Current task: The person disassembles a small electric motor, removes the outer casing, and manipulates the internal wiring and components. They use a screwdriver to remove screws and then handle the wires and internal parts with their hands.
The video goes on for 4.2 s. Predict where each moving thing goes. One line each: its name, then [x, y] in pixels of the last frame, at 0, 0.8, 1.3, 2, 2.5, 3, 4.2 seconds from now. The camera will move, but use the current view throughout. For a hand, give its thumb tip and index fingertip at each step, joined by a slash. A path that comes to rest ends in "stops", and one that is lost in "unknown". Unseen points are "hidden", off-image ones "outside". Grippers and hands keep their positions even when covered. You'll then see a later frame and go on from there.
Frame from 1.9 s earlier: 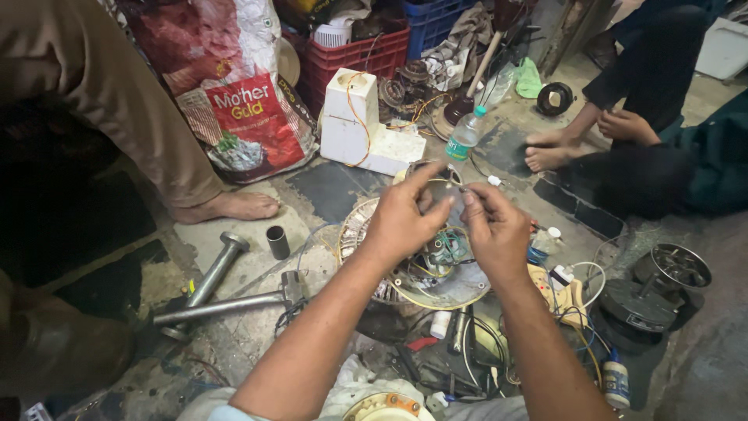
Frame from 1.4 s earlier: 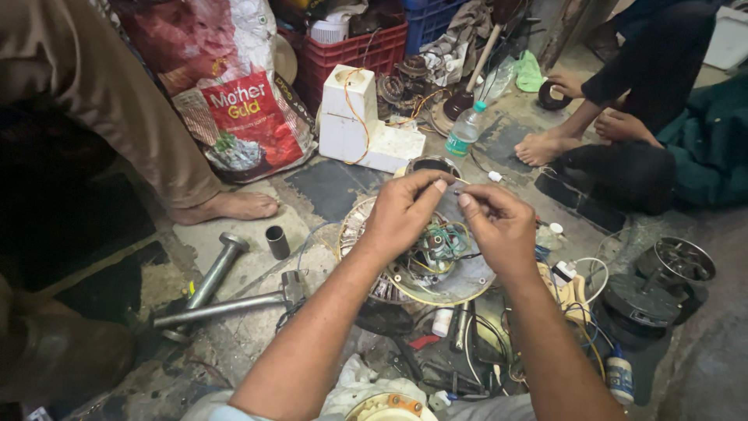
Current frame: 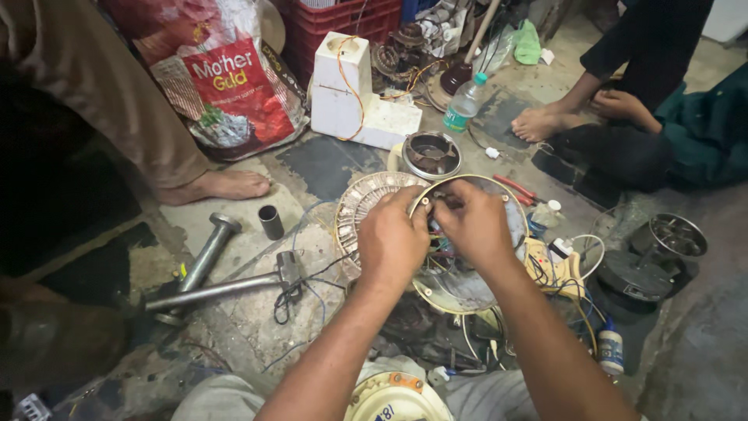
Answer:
cream plastic motor housing with wiring: [465, 246] [464, 243] [469, 244] [443, 247] [451, 246] [451, 247] [457, 259]
left hand: [425, 207]/[421, 189] [422, 206]/[418, 188] [425, 209]/[420, 189] [418, 198]/[418, 184] [424, 196]/[426, 181] [421, 200]/[424, 183] [436, 210]/[439, 192]
right hand: [437, 204]/[438, 189] [430, 204]/[433, 193] [438, 211]/[438, 195] [436, 210]/[440, 192] [435, 203]/[435, 193] [428, 207]/[434, 198] [456, 223]/[442, 214]

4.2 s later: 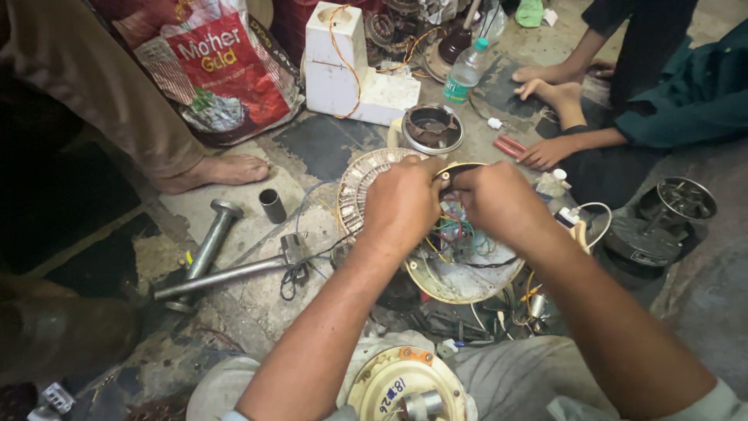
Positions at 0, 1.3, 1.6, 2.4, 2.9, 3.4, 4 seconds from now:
cream plastic motor housing with wiring: [464, 233] [472, 231] [472, 230] [469, 236] [470, 244] [467, 237] [455, 198]
left hand: [440, 184]/[443, 165] [447, 183]/[447, 164] [445, 184]/[446, 163] [444, 187]/[446, 169] [445, 194]/[450, 177] [442, 186]/[448, 168] [476, 189]/[445, 165]
right hand: [461, 196]/[447, 187] [461, 195]/[459, 188] [458, 196]/[452, 190] [460, 195]/[455, 186] [464, 210]/[450, 199] [462, 204]/[454, 192] [444, 190]/[449, 168]

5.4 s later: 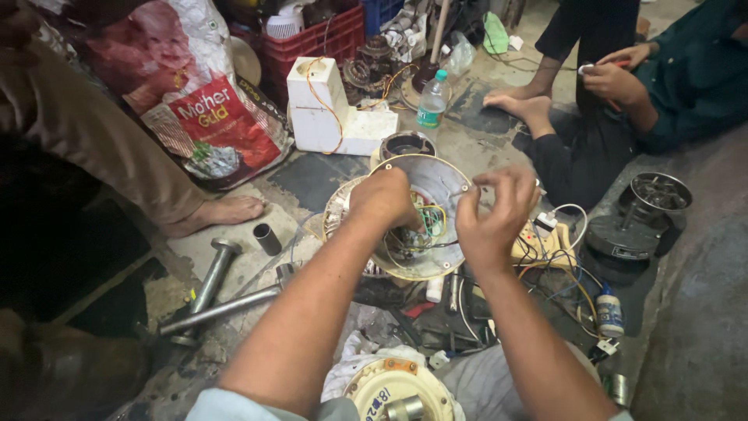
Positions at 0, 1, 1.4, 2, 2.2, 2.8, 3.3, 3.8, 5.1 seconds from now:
cream plastic motor housing with wiring: [421, 218] [412, 223] [411, 224] [403, 244] [402, 244] [405, 240] [405, 242] [402, 246] [398, 248]
left hand: [417, 231]/[395, 203] [405, 231]/[394, 208] [404, 236]/[393, 212] [398, 255]/[398, 214] [396, 252]/[396, 213] [398, 249]/[396, 204] [396, 252]/[395, 205] [392, 252]/[390, 211] [391, 263]/[388, 217]
right hand: [476, 192]/[478, 179] [422, 196]/[421, 182] [422, 197]/[420, 182] [417, 212]/[419, 204] [421, 220]/[417, 212] [424, 207]/[421, 202] [418, 208]/[414, 198] [418, 217]/[412, 209] [413, 229]/[410, 216]

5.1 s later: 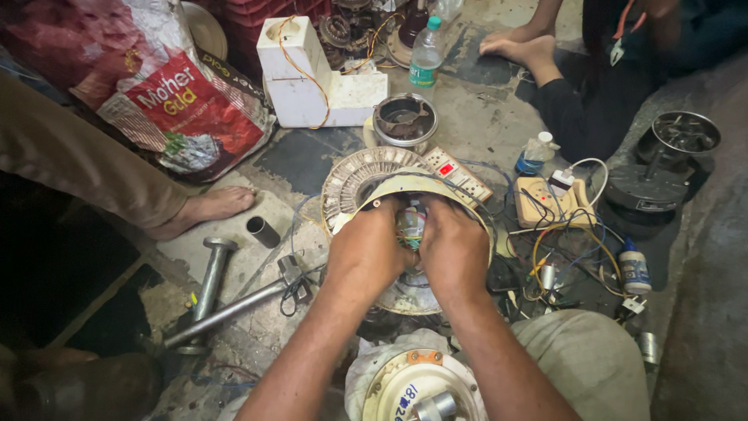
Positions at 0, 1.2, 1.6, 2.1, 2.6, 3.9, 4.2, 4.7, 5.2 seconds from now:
cream plastic motor housing with wiring: [416, 240] [415, 237] [414, 234] [417, 233] [423, 229] [432, 222] stops
left hand: [411, 259]/[401, 205] [407, 263]/[399, 214] [407, 260]/[396, 212] [410, 242]/[400, 209] [412, 231]/[403, 212] [425, 237]/[415, 207] [424, 236]/[415, 208] [425, 244]/[415, 208] [427, 234]/[420, 203]
right hand: [431, 215]/[425, 200] [427, 222]/[422, 200] [428, 220]/[419, 201] [422, 213]/[420, 193] [422, 204]/[427, 202] [444, 203]/[450, 202] [447, 204]/[446, 199] [453, 214]/[447, 196] [448, 197]/[450, 185]

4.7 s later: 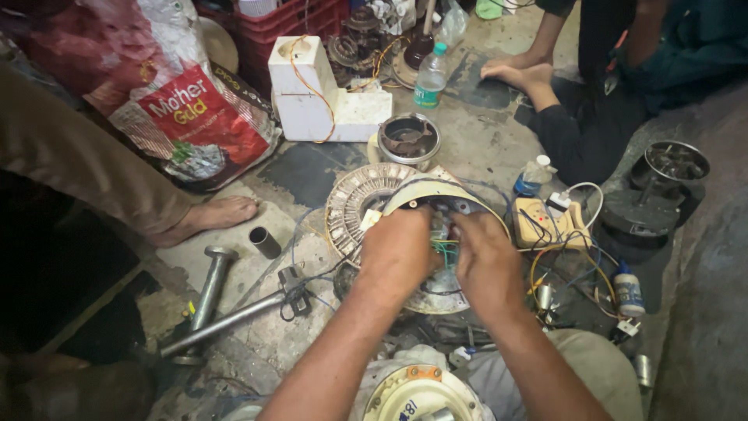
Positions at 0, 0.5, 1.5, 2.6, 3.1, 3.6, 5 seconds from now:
cream plastic motor housing with wiring: [439, 242] [440, 241] [440, 240] [431, 231] stops
right hand: [461, 233]/[456, 216] [456, 217]/[458, 206] [458, 227]/[451, 208] [441, 218]/[443, 211] [442, 222]/[441, 208] [442, 227]/[442, 211] [441, 230]/[440, 212]

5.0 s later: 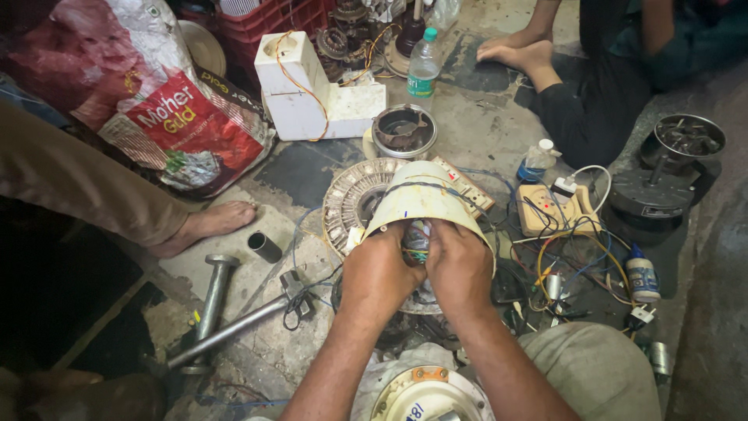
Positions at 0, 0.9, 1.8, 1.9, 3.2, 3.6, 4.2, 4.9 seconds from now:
left hand: [423, 259]/[408, 231] [431, 257]/[408, 231] [423, 260]/[408, 220] [422, 261]/[407, 222] [426, 270]/[410, 234] [419, 259]/[414, 235] [421, 258]/[415, 246] [420, 249]/[416, 240]
right hand: [434, 232]/[431, 213] [441, 238]/[436, 214] [437, 225]/[438, 212] [438, 228]/[436, 213] [445, 238]/[439, 217] [438, 234]/[440, 224] [445, 233]/[444, 228] [435, 220]/[441, 215]

